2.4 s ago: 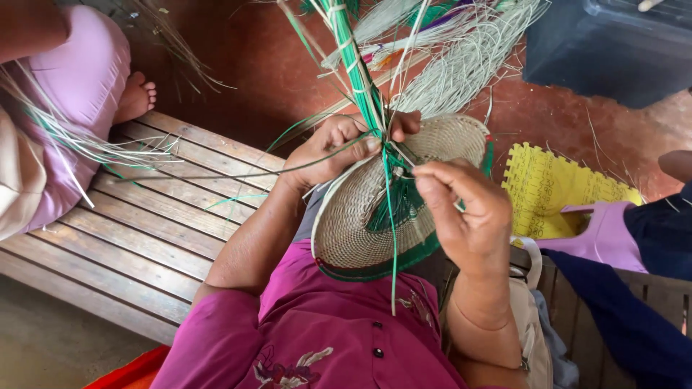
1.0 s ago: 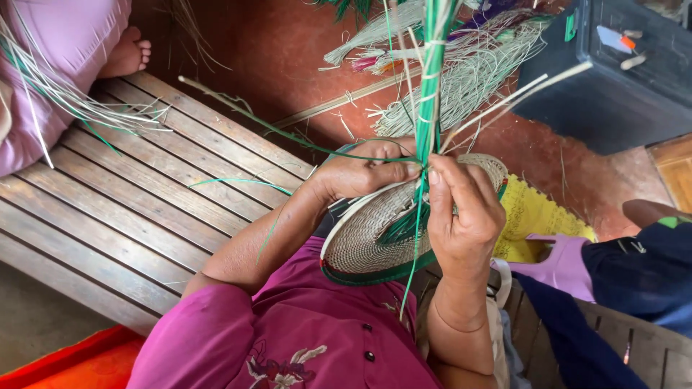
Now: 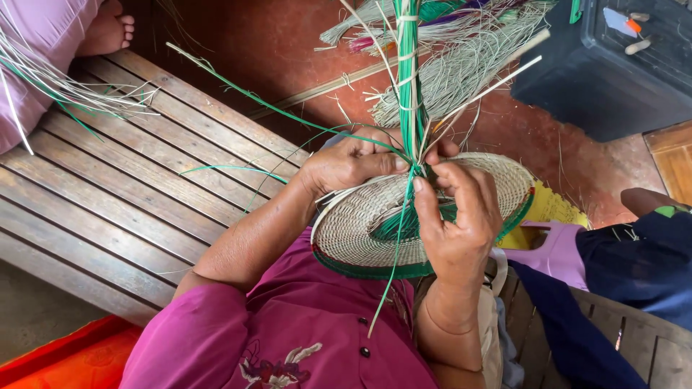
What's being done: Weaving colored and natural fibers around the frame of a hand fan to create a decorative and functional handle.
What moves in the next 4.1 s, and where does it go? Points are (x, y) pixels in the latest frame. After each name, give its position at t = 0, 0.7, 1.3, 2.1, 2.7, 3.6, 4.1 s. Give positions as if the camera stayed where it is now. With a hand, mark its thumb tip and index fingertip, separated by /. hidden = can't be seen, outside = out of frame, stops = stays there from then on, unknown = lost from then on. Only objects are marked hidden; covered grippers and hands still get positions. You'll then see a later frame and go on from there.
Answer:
woven green and natural fiber hand fan: (415, 200) (412, 200) (408, 199) (407, 192) (398, 191) (392, 196) (392, 194)
left hand: (432, 170)/(413, 179) (434, 166)/(438, 168) (424, 173)/(443, 160) (420, 163)/(442, 155) (412, 149)/(436, 153) (409, 170)/(421, 168) (408, 165)/(403, 169)
right hand: (421, 173)/(434, 164) (430, 166)/(426, 162) (440, 166)/(440, 164) (441, 169)/(443, 167) (407, 169)/(409, 162) (428, 181)/(421, 168) (407, 176)/(412, 178)

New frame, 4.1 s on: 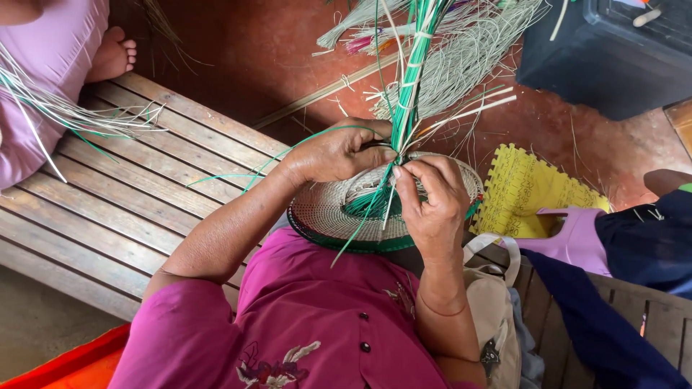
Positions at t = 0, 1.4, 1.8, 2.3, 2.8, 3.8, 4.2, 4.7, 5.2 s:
left hand: (398, 159)/(394, 164) (405, 156)/(407, 163) (406, 159)/(408, 160) (404, 151)/(390, 163) (396, 166)/(403, 164) (389, 153)/(396, 154) (381, 153)/(383, 159) (372, 159)/(378, 149) (381, 159)/(385, 153)
right hand: (397, 169)/(403, 172) (411, 155)/(403, 155) (404, 142)/(396, 145) (426, 160)/(426, 146) (403, 142)/(404, 152) (404, 157)/(397, 144) (394, 147)/(385, 136) (389, 146)/(388, 148) (390, 158)/(382, 155)

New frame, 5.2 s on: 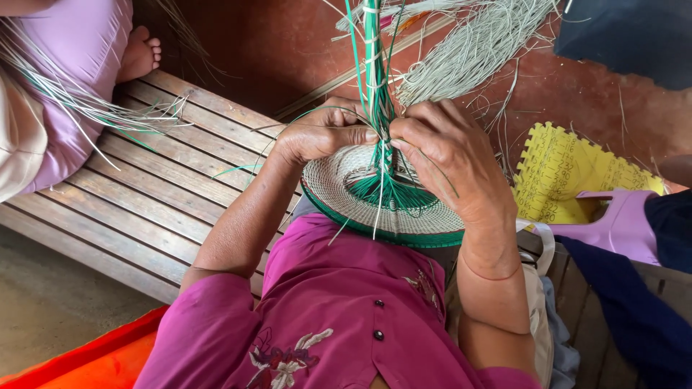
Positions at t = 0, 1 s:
woven green and natural fiber hand fan: (385, 179) (371, 178)
left hand: (392, 140)/(397, 134) (344, 139)/(360, 129)
right hand: (400, 138)/(392, 136) (400, 156)/(402, 114)

